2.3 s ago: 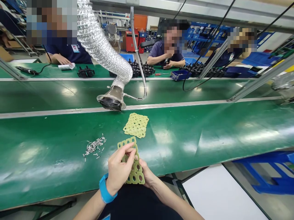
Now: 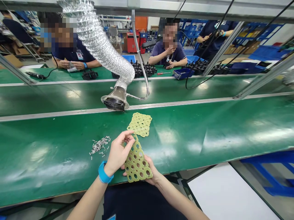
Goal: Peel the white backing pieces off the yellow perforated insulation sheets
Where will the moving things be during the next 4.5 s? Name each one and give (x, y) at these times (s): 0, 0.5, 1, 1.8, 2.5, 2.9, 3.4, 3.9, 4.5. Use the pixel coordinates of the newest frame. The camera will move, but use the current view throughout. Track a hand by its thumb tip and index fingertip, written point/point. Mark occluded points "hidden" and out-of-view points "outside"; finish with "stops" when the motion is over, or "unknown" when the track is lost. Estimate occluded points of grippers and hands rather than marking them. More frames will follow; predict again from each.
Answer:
yellow perforated insulation sheet: (137, 160) (137, 160) (137, 160) (136, 162) (136, 162) (136, 162) (142, 156) (142, 152) (143, 150)
pile of small white backing pieces: (100, 145) (100, 145) (100, 145) (100, 145) (100, 145) (100, 145) (99, 143) (98, 136) (95, 137)
left hand: (133, 139)/(135, 133) (133, 138)/(133, 131) (134, 138)/(133, 132) (134, 141)/(136, 134) (134, 142)/(134, 133) (133, 142)/(133, 133) (110, 146)/(109, 135) (111, 146)/(111, 133) (121, 133)/(122, 133)
right hand: (144, 153)/(127, 157) (143, 153)/(126, 157) (142, 154)/(126, 154) (140, 157)/(128, 154) (143, 160)/(127, 152) (141, 156)/(127, 152) (150, 149)/(134, 147) (151, 147)/(136, 144) (152, 144)/(136, 143)

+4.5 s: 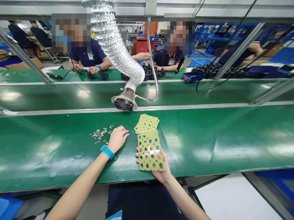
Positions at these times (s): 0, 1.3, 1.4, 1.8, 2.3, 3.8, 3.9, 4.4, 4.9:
yellow perforated insulation sheet: (151, 151) (155, 147) stops
left hand: (128, 133)/(129, 133) (154, 157)/(157, 154) (156, 159)/(158, 152) (156, 160)/(158, 152) (156, 160)/(158, 153) (159, 163)/(164, 160) (159, 163)/(163, 158) (158, 164)/(163, 158) (158, 165)/(160, 153)
right hand: (160, 146)/(144, 143) (167, 144)/(148, 142) (166, 144)/(147, 142) (164, 144)/(148, 141) (164, 143)/(148, 140) (165, 145)/(149, 143) stops

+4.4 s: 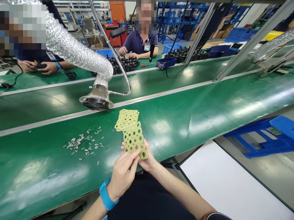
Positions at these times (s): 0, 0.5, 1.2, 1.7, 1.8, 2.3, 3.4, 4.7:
yellow perforated insulation sheet: (134, 141) (134, 141) (132, 144) (132, 147) (131, 147) (134, 145) stops
left hand: (137, 158)/(141, 151) (138, 159)/(138, 147) (137, 162)/(138, 150) (93, 164)/(94, 164) (93, 165)/(95, 167) (89, 165)/(91, 162) (127, 154)/(129, 154) (135, 148)/(134, 139)
right hand: (143, 137)/(128, 139) (143, 137)/(127, 142) (142, 143)/(127, 145) (141, 144)/(128, 140) (140, 145)/(128, 140) (143, 145)/(128, 141) (144, 142)/(129, 143) (144, 142)/(129, 142)

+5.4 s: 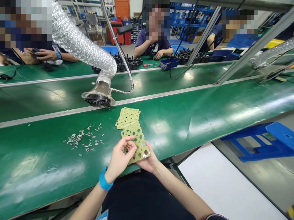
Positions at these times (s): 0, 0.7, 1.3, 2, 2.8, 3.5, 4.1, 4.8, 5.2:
left hand: (136, 146)/(135, 138) (136, 145)/(135, 138) (135, 149)/(137, 141) (135, 148)/(136, 138) (138, 158)/(138, 160) (138, 158)/(139, 163) (137, 149)/(139, 152) (113, 136)/(112, 134) (104, 134)/(103, 137)

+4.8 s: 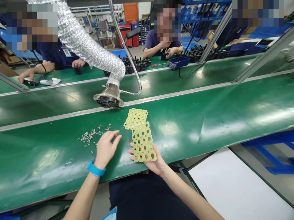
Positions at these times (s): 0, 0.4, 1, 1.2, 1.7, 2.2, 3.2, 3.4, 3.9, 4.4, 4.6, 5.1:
left hand: (121, 136)/(121, 134) (113, 133)/(112, 137) (139, 142)/(145, 143) (141, 141)/(144, 137) (142, 139)/(144, 134) (141, 139)/(143, 133) (141, 141)/(144, 134) (142, 141)/(144, 136) (141, 141)/(143, 144) (142, 140)/(143, 147) stops

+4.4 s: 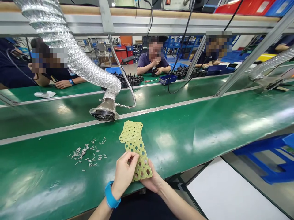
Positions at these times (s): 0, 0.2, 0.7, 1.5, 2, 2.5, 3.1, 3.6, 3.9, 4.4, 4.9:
left hand: (138, 154)/(138, 161) (139, 156)/(139, 161) (138, 156)/(139, 161) (138, 157)/(140, 162) (99, 141)/(100, 143) (103, 145)/(102, 148) (134, 149)/(134, 151) (134, 148)/(135, 141) (135, 148)/(134, 138) (135, 147)/(133, 138) (135, 147)/(133, 140)

